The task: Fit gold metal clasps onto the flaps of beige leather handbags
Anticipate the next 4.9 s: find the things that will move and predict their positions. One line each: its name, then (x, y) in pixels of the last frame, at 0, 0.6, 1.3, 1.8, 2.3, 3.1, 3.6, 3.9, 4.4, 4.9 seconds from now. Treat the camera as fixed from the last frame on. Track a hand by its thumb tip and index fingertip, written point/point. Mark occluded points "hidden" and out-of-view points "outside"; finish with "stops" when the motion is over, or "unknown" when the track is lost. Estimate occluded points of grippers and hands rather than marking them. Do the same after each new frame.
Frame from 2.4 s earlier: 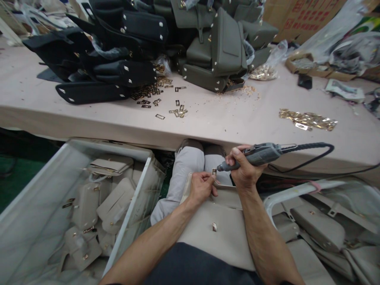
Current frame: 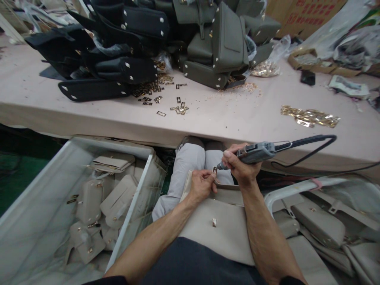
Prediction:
grey electric screwdriver: (249, 154) (252, 154) (258, 153) (287, 110) (273, 120) (276, 119) stops
left hand: (219, 174)/(220, 181) (218, 174)/(219, 181) (215, 174)/(218, 181) (214, 172)/(215, 179) (214, 173)/(215, 179) (217, 173)/(220, 175) (218, 172)/(218, 175) stops
right hand: (226, 153)/(233, 154) (229, 152)/(235, 154) (247, 143)/(251, 148) (285, 101)/(297, 102) (281, 118)/(291, 116) (215, 167)/(215, 170) (216, 166)/(216, 169) (215, 169)/(215, 168) (218, 168)/(215, 164) (218, 169)/(215, 163)

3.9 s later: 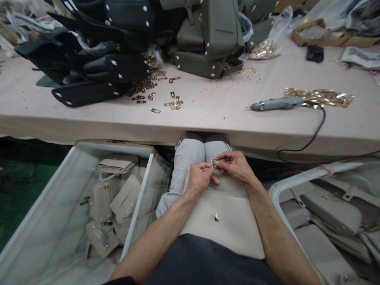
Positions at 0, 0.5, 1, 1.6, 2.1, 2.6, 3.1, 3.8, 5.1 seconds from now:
gold metal clasp plate: (214, 164) (215, 163) (217, 164) (223, 159) stops
left hand: (218, 168)/(218, 169) (217, 166)/(219, 168) (217, 166)/(217, 167) (219, 166)/(219, 166) (220, 167)/(219, 166) (218, 167)/(213, 161) (220, 165)/(216, 165) (220, 166)/(216, 161) (225, 164)/(221, 166)
right hand: (214, 163)/(215, 162) (217, 162)/(214, 158) (217, 163)/(214, 157) (225, 156)/(223, 153) (226, 156)/(226, 154) (226, 156)/(227, 154) (226, 155)/(226, 154) (226, 156)/(226, 155) (226, 158)/(226, 158)

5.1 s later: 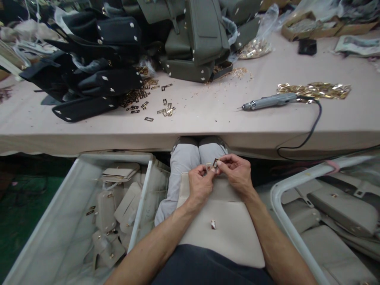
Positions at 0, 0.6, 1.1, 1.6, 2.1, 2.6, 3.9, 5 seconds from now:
gold metal clasp plate: (216, 164) (216, 165) (217, 166) (216, 165) (216, 165) (216, 166) (209, 167) (208, 167)
left hand: (218, 167)/(215, 170) (217, 169)/(215, 172) (217, 169)/(216, 172) (218, 168)/(216, 172) (216, 171)/(216, 173) (213, 170)/(214, 169) (211, 171)/(216, 169) (211, 172)/(216, 169)
right hand: (218, 162)/(219, 162) (218, 162)/(220, 162) (218, 164)/(220, 163) (218, 163)/(220, 163) (217, 163)/(220, 163) (219, 163)/(220, 162) (210, 165)/(211, 163) (210, 167)/(210, 163)

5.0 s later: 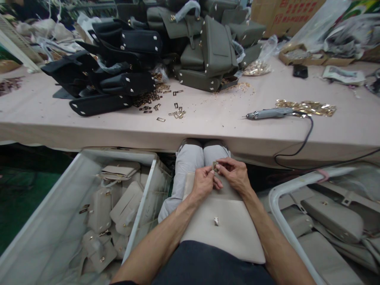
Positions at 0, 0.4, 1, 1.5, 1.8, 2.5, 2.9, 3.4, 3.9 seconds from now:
grey electric screwdriver: (270, 113) (270, 113) (270, 113) (270, 113) (270, 113) (270, 113) (270, 113) (274, 110) (278, 108)
beige leather handbag: (219, 217) (219, 217) (220, 218) (221, 218) (222, 218) (220, 219) (222, 199) (221, 193) (217, 197)
left hand: (218, 170)/(221, 169) (218, 171)/(221, 168) (217, 172)/(220, 168) (218, 171)/(221, 168) (218, 171)/(222, 168) (218, 170)/(221, 166) (219, 167)/(220, 170) (216, 166)/(217, 173) (212, 167)/(215, 174)

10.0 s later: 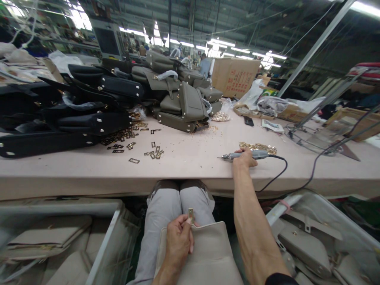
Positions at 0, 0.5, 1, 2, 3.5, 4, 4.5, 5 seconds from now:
grey electric screwdriver: (245, 155) (244, 155) (245, 156) (248, 153) (251, 154) (251, 154) (260, 173) (232, 203)
beige leather handbag: (201, 259) (200, 259) (201, 259) (203, 258) (204, 258) (204, 258) outside outside
right hand: (242, 150)/(250, 155) (243, 149)/(250, 154) (243, 150)/(251, 155) (244, 147)/(251, 150) (247, 148)/(255, 152) (247, 148)/(255, 152) (250, 165)/(254, 167) (218, 193)/(222, 192)

